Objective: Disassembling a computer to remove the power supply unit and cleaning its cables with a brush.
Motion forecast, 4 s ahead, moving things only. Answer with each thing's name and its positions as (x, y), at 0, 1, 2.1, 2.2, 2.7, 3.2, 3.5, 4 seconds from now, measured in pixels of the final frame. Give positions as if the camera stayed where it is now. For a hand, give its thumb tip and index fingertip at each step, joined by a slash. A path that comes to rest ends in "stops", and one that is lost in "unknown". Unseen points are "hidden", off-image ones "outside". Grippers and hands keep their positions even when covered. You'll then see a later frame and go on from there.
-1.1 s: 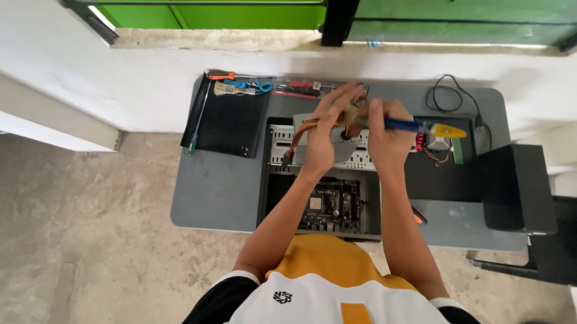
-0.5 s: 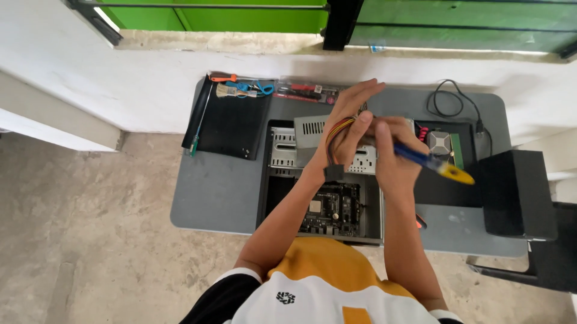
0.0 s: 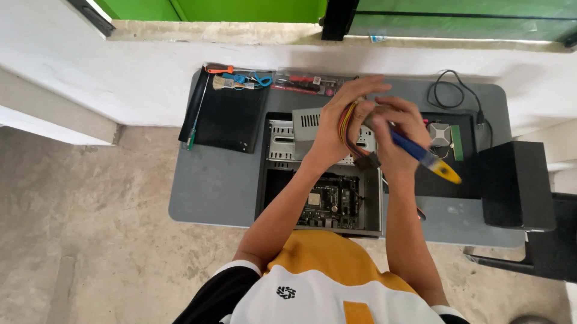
paintbrush with blue and yellow handle: (412, 148) (398, 139) (412, 130) (426, 136) (417, 106) (424, 114) (414, 99) (414, 110)
multicolored power supply cable bundle: (345, 124) (343, 111) (341, 112) (338, 114) (330, 109) (319, 118) (314, 117) (312, 121)
left hand: (373, 103)/(385, 82) (365, 90)/(383, 80) (372, 91)/(378, 79) (370, 87)/(376, 79) (356, 81)/(369, 72) (336, 82)/(362, 73) (331, 86)/(358, 74) (330, 90)/(357, 76)
right hand: (376, 115)/(375, 114) (361, 116)/(374, 115) (371, 114)/(381, 109) (386, 115)/(395, 109) (384, 102)/(379, 102) (386, 105)/(387, 102) (391, 95)/(385, 97) (378, 102)/(385, 98)

